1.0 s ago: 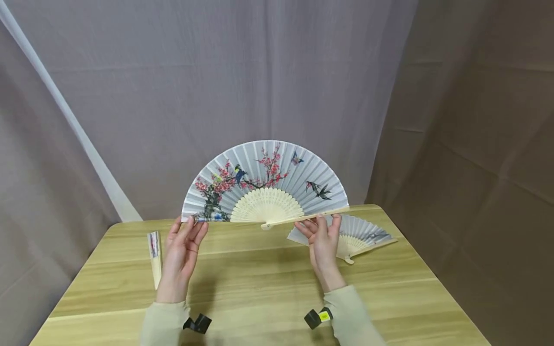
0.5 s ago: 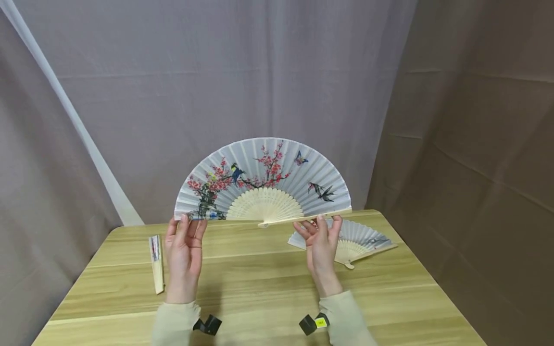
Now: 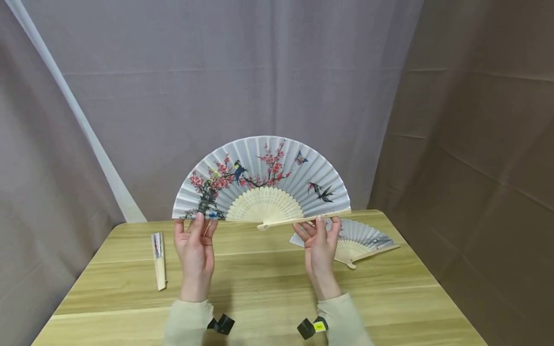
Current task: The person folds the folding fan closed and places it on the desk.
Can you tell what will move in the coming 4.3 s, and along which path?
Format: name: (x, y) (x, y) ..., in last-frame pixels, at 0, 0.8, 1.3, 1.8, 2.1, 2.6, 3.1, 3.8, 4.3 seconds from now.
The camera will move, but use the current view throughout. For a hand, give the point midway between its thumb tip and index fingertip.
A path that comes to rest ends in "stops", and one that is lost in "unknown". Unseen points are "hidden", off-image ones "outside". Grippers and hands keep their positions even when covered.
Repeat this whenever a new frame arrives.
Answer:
folding fan with birds and pink blossoms: (263, 181) (264, 181) (262, 182) (258, 183) (255, 185) (256, 190) (255, 197) (258, 199) (259, 204)
left hand: (205, 209) (216, 216) (216, 214) (215, 211) (213, 207) (218, 203) (222, 203) (230, 202) (233, 201)
right hand: (333, 217) (331, 215) (331, 208) (330, 202) (329, 197) (325, 198) (316, 199) (314, 198) (309, 201)

